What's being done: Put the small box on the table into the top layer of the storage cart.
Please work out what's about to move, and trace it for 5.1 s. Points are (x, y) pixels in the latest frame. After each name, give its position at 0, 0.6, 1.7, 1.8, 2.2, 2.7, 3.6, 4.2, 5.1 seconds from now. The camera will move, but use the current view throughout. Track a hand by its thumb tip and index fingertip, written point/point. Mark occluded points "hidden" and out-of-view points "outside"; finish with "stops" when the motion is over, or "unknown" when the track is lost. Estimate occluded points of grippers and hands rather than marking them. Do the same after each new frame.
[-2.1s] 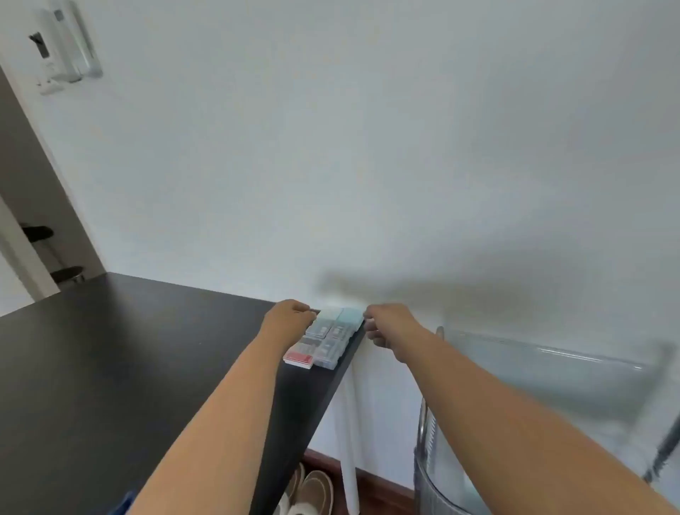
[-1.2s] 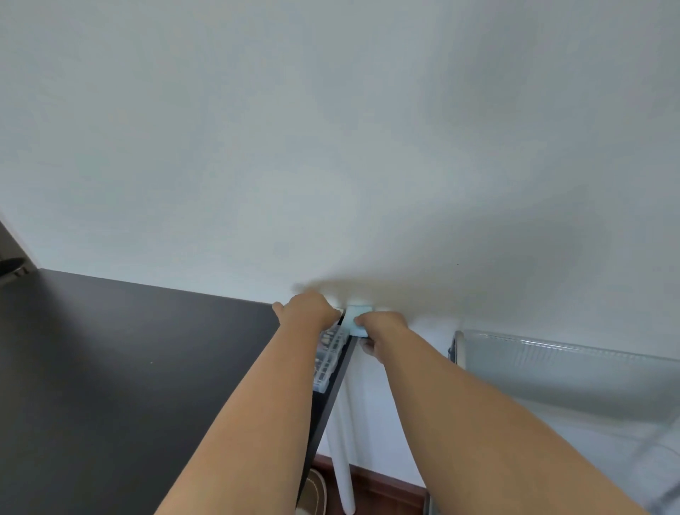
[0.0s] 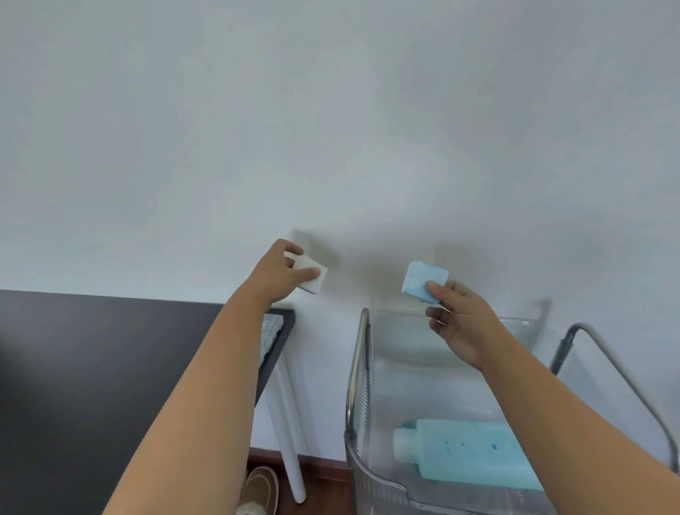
small light blue box: (424, 281) (516, 339) (508, 382) (508, 385) (512, 389) (512, 388) (519, 385) stops
small white box: (310, 274) (480, 340) (488, 383) (488, 386) (494, 383) (499, 383) (502, 380) (494, 379) (494, 379)
left hand: (315, 270)/(302, 255) (477, 338)/(474, 336) unknown
right hand: (426, 288)/(428, 286) (516, 343)/(521, 341) unknown

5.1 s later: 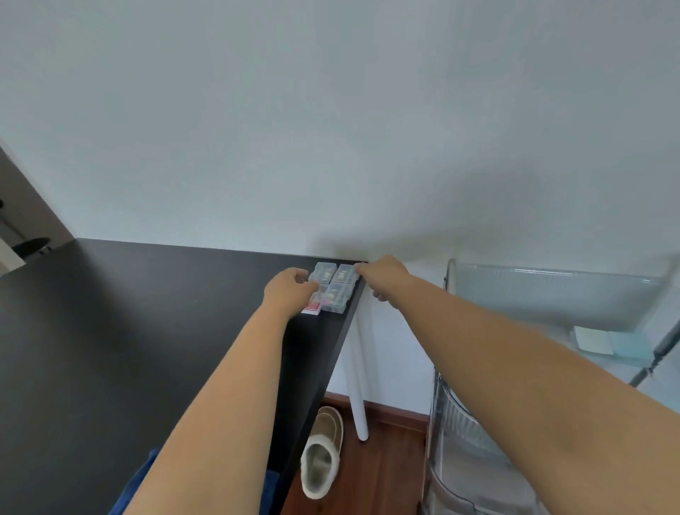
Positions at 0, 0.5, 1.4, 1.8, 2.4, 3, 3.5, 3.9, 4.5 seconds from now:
small clear plastic box: (322, 273) (334, 266) (496, 260) (513, 346) (510, 348) (534, 341) (541, 342) stops
small clear plastic box: (345, 275) (352, 271) (552, 288) (576, 361) (571, 355) (570, 345) (576, 343) stops
left hand: (315, 283)/(308, 273) (336, 264)/(323, 266) (515, 256)/(479, 235) (525, 337)/(493, 313) (521, 339)/(498, 321) (522, 351)/(525, 328) (527, 345)/(538, 326) (524, 344)/(538, 328) (524, 339)/(540, 326)
right hand: (360, 270)/(371, 280) (348, 274)/(356, 278) (548, 290)/(560, 288) (572, 357)/(583, 346) (569, 375)/(556, 342) (566, 358)/(559, 329) (569, 357)/(562, 329) stops

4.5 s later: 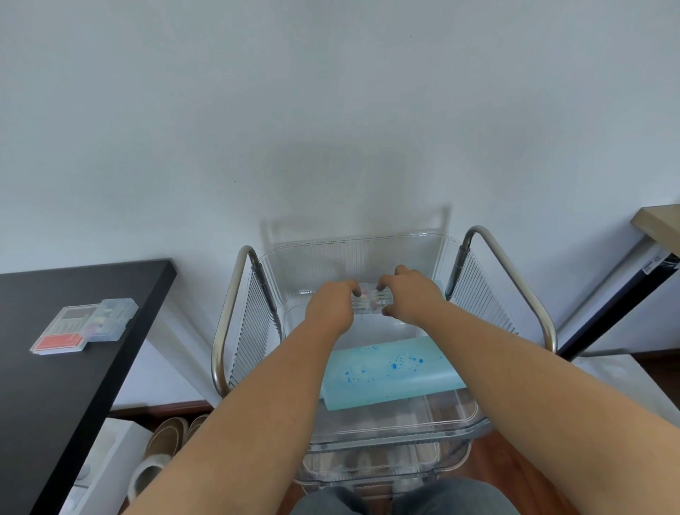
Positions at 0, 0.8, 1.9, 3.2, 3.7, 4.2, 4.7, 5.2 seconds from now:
small clear plastic box: (360, 302) (361, 302) hidden (329, 323) hidden hidden hidden hidden
small clear plastic box: (381, 299) (381, 300) hidden (353, 323) hidden hidden hidden hidden
small clear plastic box: (109, 320) (109, 320) (109, 320) (260, 224) (335, 297) (340, 307) stops
small box with red label: (65, 329) (65, 329) (65, 329) (133, 257) (302, 261) (298, 264) (299, 268) (363, 278)
left hand: (344, 308)/(357, 292) (344, 309)/(356, 297) (38, 291)/(31, 262) (148, 291)/(138, 225) (313, 286)/(297, 232) (308, 286)/(288, 235) (309, 290)/(291, 238) (365, 303)/(355, 253)
right hand: (382, 310)/(379, 285) (383, 310)/(380, 285) (130, 271)/(118, 264) (246, 254)/(246, 201) (331, 315)/(327, 276) (337, 317)/(335, 295) (335, 302)/(335, 284) (370, 269)/(371, 265)

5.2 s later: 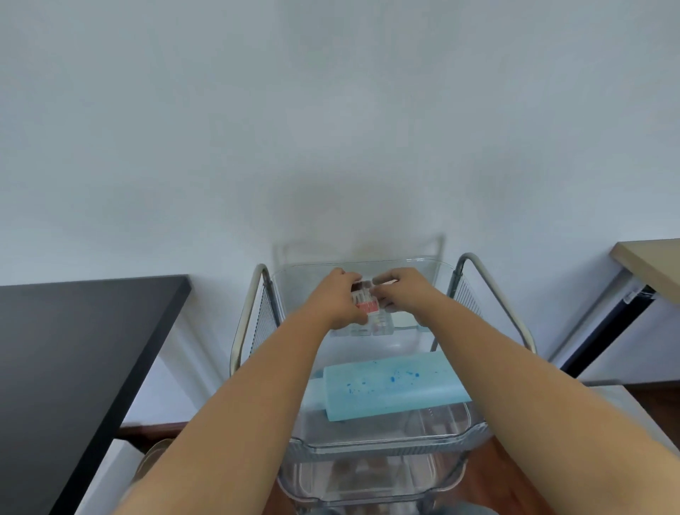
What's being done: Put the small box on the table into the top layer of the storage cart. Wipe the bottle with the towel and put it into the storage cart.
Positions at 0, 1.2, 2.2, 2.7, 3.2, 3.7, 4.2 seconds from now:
small box with red label: (365, 297) (372, 307) (377, 310) stops
left hand: (367, 321)/(358, 274) (368, 322)/(364, 295) (370, 320)/(370, 298) (369, 330)/(371, 301) (368, 331)/(371, 301) (359, 304)/(358, 287) (212, 453)/(221, 428)
right hand: (372, 289)/(373, 286) (377, 298)/(384, 284) (391, 310)/(385, 299) (384, 334)/(378, 301) (384, 335)/(378, 301) (386, 320)/(381, 292) (269, 346)/(264, 328)

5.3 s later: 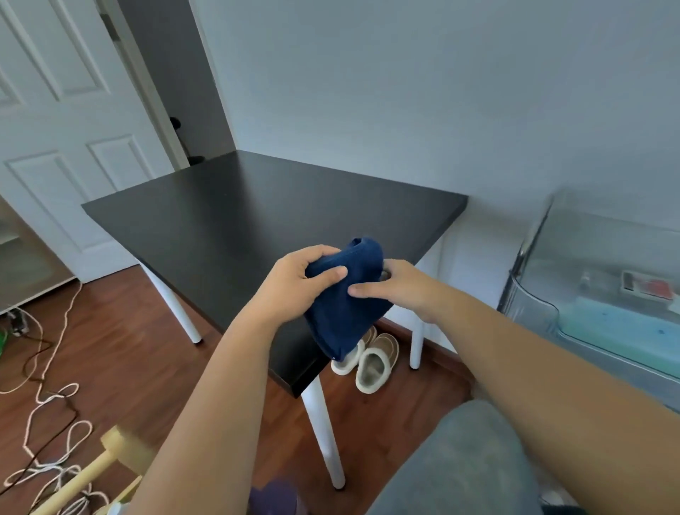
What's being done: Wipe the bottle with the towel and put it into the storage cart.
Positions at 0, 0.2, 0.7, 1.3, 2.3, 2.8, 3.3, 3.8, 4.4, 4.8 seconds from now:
dark blue towel: (346, 297) (412, 279) outside outside outside outside outside outside outside outside
light blue plastic bottle: (627, 336) (627, 336) (627, 336) (631, 339) outside (668, 267) (662, 280) (664, 282) (644, 280) (643, 278)
left hand: (345, 267)/(350, 258) (407, 237)/(412, 221) (638, 247)/(641, 237) (555, 321)/(556, 301) outside outside outside (675, 218)/outside (677, 218)/outside (678, 227)/outside
right hand: (347, 289)/(351, 274) (430, 283)/(423, 261) outside outside outside outside outside outside outside outside/(652, 221)

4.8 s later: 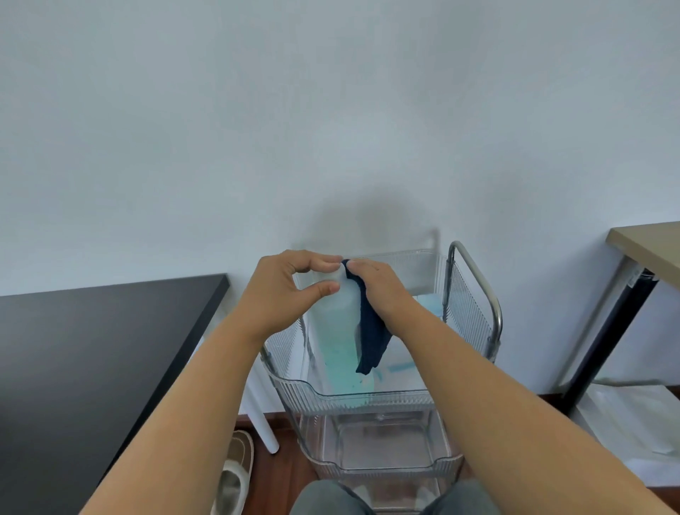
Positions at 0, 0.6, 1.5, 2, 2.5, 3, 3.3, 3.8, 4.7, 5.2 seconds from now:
dark blue towel: (370, 322) (371, 333) (341, 342) (351, 337) (351, 350) (340, 357) (329, 332) (333, 340) (351, 363) (347, 350)
light blue plastic bottle: (339, 332) (333, 334) (314, 328) (315, 337) (320, 333) (322, 324) (318, 320) (318, 318) (332, 322) (330, 325)
left hand: (337, 284)/(337, 269) (333, 278)/(325, 272) (312, 282)/(309, 279) (309, 283)/(311, 280) (328, 273)/(337, 259) (322, 250)/(311, 271) (309, 251)/(301, 275) (310, 271)/(332, 252) (340, 248)/(318, 259) (336, 251)/(320, 264)
right hand: (349, 264)/(332, 276) (344, 264)/(328, 276) (353, 297)/(341, 308) (340, 287)/(334, 299) (353, 295)/(334, 295) (365, 314)/(352, 311) (358, 290)/(344, 282) (361, 296)/(351, 287) (381, 323)/(367, 316) (365, 319)/(365, 308)

